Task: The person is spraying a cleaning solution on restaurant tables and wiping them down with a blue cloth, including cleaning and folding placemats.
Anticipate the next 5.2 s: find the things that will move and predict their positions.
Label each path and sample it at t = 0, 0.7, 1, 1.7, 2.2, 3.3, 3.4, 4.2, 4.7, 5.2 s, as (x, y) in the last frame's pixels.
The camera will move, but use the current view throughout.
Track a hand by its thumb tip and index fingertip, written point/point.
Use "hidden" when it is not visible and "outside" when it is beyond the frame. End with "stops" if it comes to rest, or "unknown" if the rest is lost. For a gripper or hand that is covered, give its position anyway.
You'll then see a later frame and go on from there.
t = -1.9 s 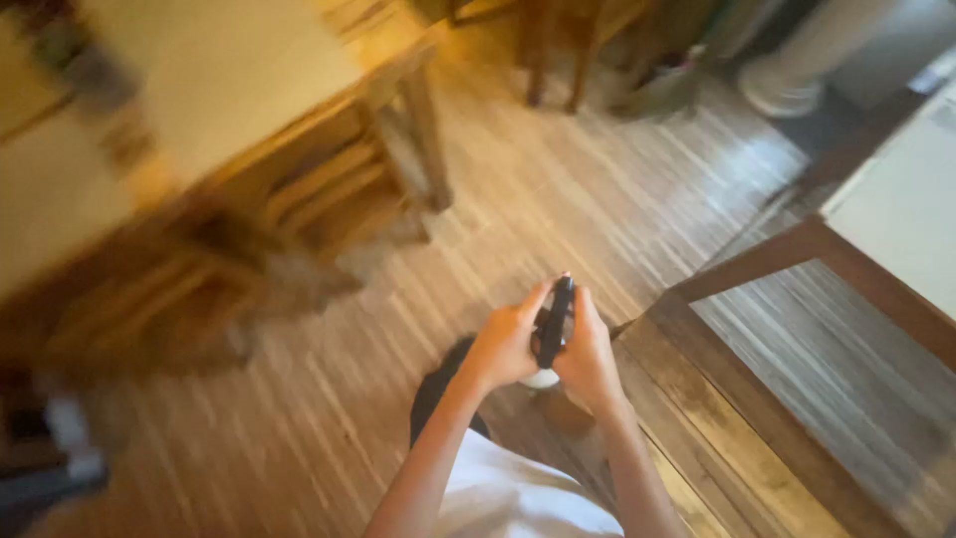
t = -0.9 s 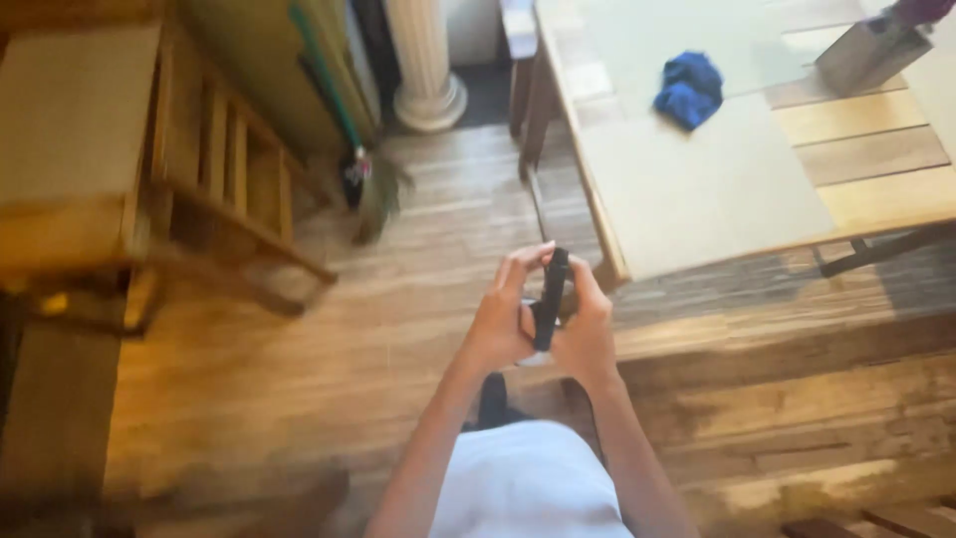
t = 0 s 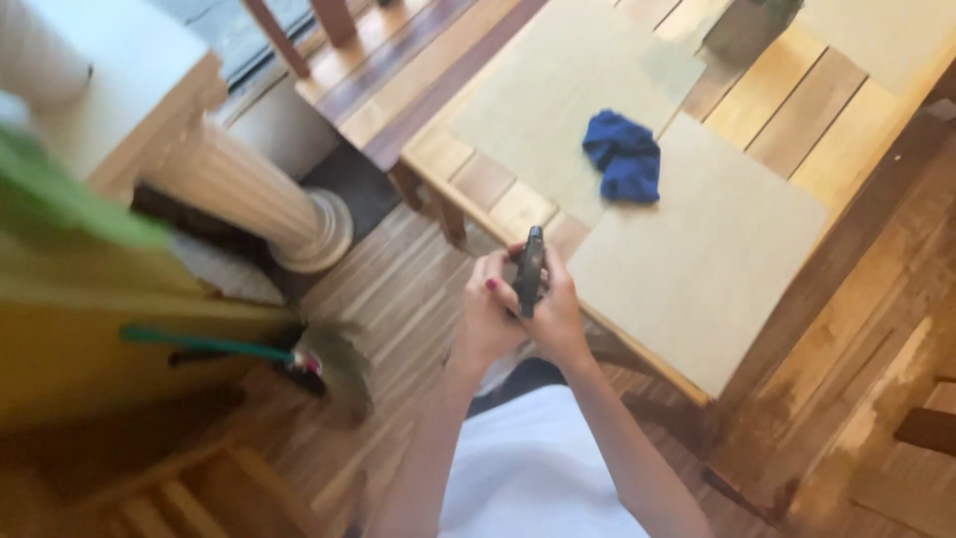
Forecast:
translucent spray bottle with black trigger: (524, 293) (493, 112) (480, 94) (506, 105) (534, 110) (563, 103) (566, 90) (557, 96) (537, 101) (500, 116)
left hand: (540, 295)/(523, 248) (519, 100)/(514, 72) (504, 83)/(503, 71) (526, 96)/(527, 79) (553, 105)/(552, 92) (580, 93)/(578, 87) (584, 86)/(585, 62) (578, 91)/(573, 71) (562, 96)/(552, 78) (523, 108)/(512, 93)
right hand: (492, 283)/(514, 249) (489, 77)/(510, 70) (482, 56)/(501, 61) (507, 67)/(523, 80) (536, 64)/(556, 78) (566, 63)/(586, 72) (564, 56)/(587, 59) (554, 59)/(578, 62) (532, 61)/(554, 65) (493, 72)/(515, 79)

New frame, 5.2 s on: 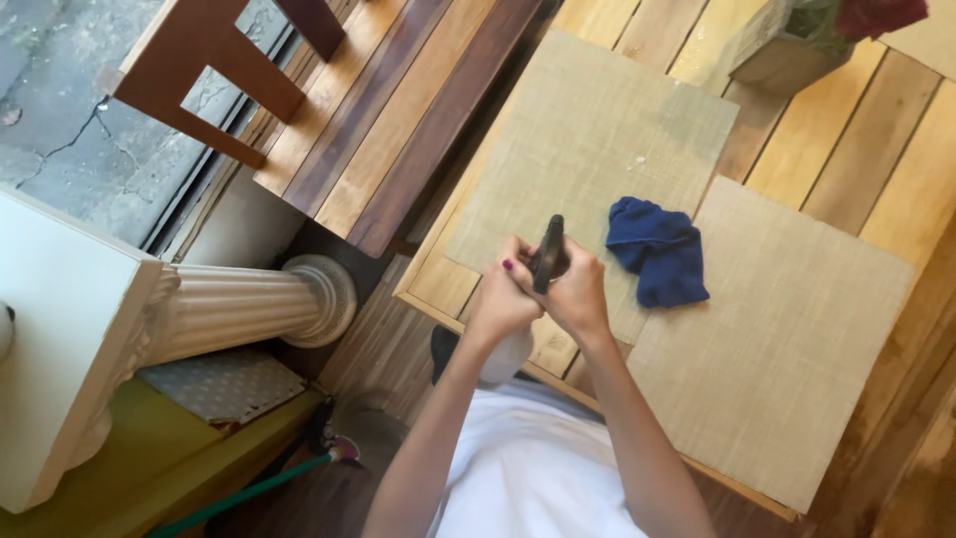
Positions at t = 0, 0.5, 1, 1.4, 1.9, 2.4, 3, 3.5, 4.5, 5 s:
translucent spray bottle with black trigger: (526, 303) (569, 318) (589, 322) (525, 319) (498, 356) (527, 423) outside outside outside outside
left hand: (550, 284)/(531, 258) (589, 310)/(578, 275) (615, 301)/(603, 275) (550, 292)/(531, 267) (523, 330)/(503, 304) (553, 395)/(535, 367) (509, 510)/(478, 478) outside/(525, 519) outside/(448, 520) outside/(473, 516)
right hand: (509, 263)/(535, 252) (559, 276)/(587, 272) (585, 282)/(609, 271) (513, 284)/(532, 264) (478, 320)/(503, 305) (511, 383)/(539, 371) (448, 527)/(477, 492) outside/(524, 533) outside outside

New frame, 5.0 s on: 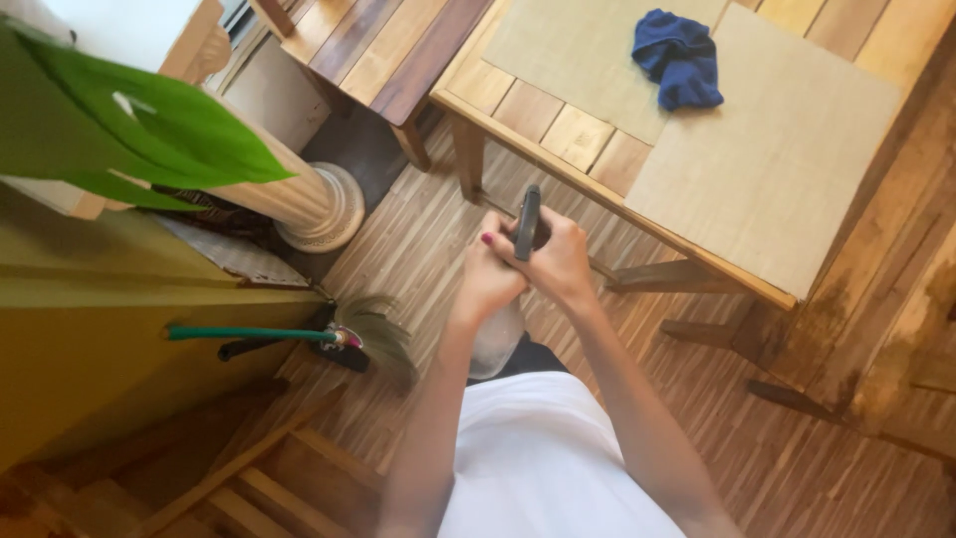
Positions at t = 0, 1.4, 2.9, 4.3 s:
translucent spray bottle with black trigger: (511, 284) (553, 296) (506, 275) (675, 324)
left hand: (532, 263)/(510, 236) (578, 275)/(560, 249) (530, 245)/(500, 222) (699, 317)/(712, 263)
right hand: (487, 237)/(514, 229) (542, 246)/(567, 245) (479, 237)/(504, 219) (668, 295)/(704, 271)

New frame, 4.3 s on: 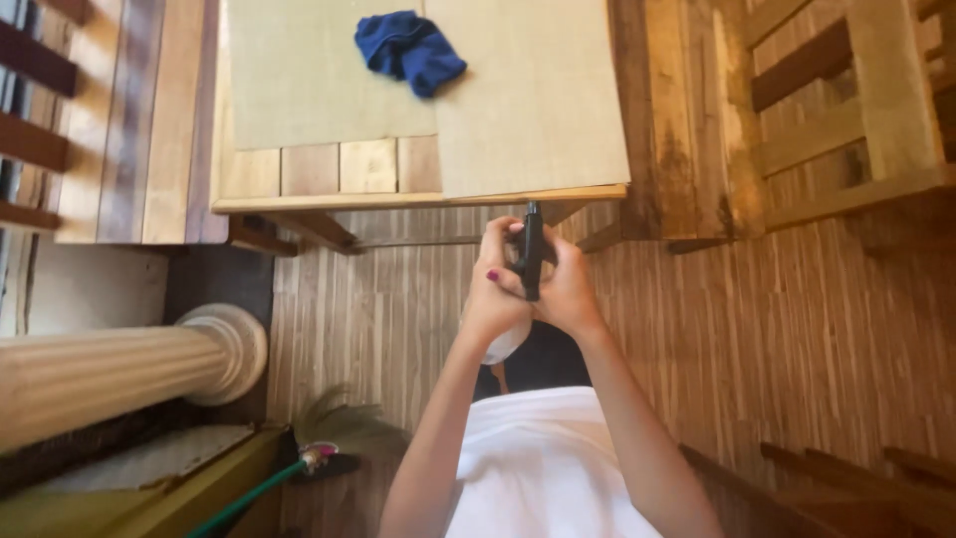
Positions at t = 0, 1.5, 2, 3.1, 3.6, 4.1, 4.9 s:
translucent spray bottle with black trigger: (518, 291) (479, 284) (509, 284) (650, 350) (584, 395) (525, 419) (517, 412)
left hand: (534, 273)/(514, 223) (501, 251)/(467, 236) (528, 267)/(499, 245) (655, 319)/(628, 297) (587, 365)/(557, 336) (533, 395)/(503, 373) (530, 371)/(499, 365)
right hand: (493, 275)/(513, 233) (451, 262)/(470, 238) (484, 254)/(505, 240) (634, 341)/(630, 297) (565, 396)/(561, 344) (493, 395)/(508, 374) (491, 395)/(505, 369)

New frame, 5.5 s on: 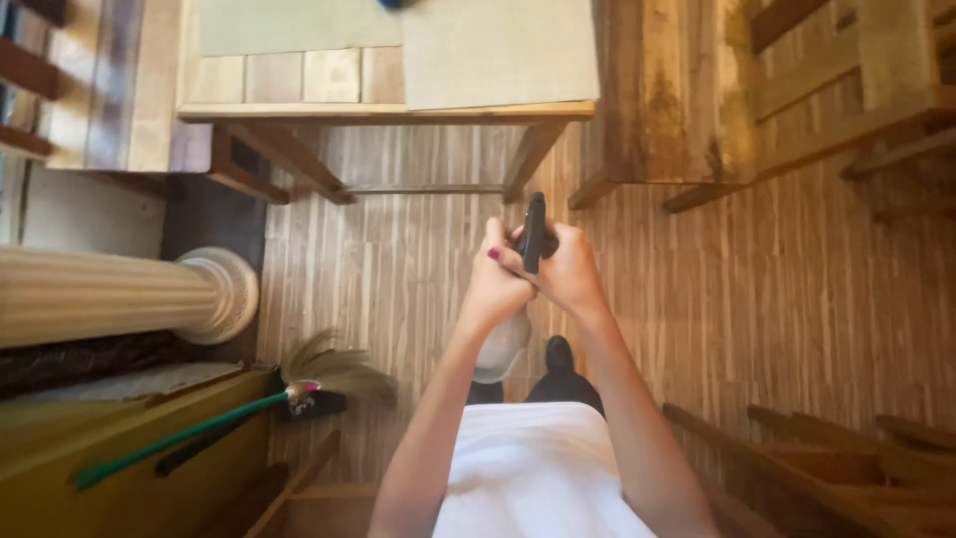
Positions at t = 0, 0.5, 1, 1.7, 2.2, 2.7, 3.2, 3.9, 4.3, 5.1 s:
translucent spray bottle with black trigger: (517, 288) (528, 285) (487, 285) (506, 278) (502, 277) (504, 283) (532, 264) (518, 162) (490, 77) (481, 13)
left hand: (539, 266)/(512, 243) (557, 262)/(532, 238) (504, 262)/(479, 241) (532, 259)/(498, 234) (526, 251)/(491, 236) (529, 266)/(497, 239) (555, 242)/(532, 210) (534, 142)/(518, 85) (502, 37)/(475, 17) outside
right hand: (495, 254)/(516, 244) (513, 260)/(534, 245) (458, 261)/(481, 244) (478, 249)/(501, 231) (471, 248)/(494, 233) (473, 258)/(500, 239) (511, 243)/(533, 214) (486, 135)/(516, 89) (457, 8)/(479, 3) outside

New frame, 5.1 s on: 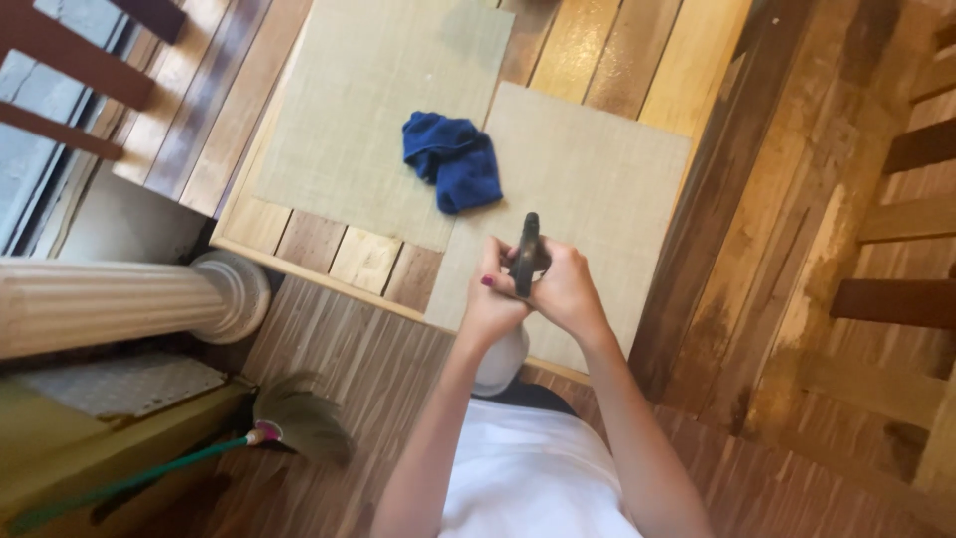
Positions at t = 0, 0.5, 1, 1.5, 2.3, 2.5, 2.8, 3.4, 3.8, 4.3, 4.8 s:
translucent spray bottle with black trigger: (512, 305) (560, 161) (573, 17) (569, 25) (559, 31) stops
blue cloth: (453, 160) (453, 160) (453, 160) (453, 160) (453, 160) (453, 160) (453, 160) (452, 142) (426, 113) (470, 106) (445, 140)
left hand: (539, 283)/(511, 256) (568, 156)/(574, 87) outside outside (481, 151)/(480, 130) (439, 176)/(445, 153) (410, 149)/(413, 127) (400, 85)/(394, 47) (388, 84)/(375, 43) (389, 90)/(379, 47) (373, 59)/(356, 19)
right hand: (488, 280)/(514, 258) (525, 132)/(575, 91) outside outside (469, 143)/(491, 102) (428, 169)/(446, 128) (405, 140)/(424, 103) (450, 147)/(461, 100) (391, 96)/(406, 54) (440, 91)/(455, 51) (418, 137)/(422, 101)

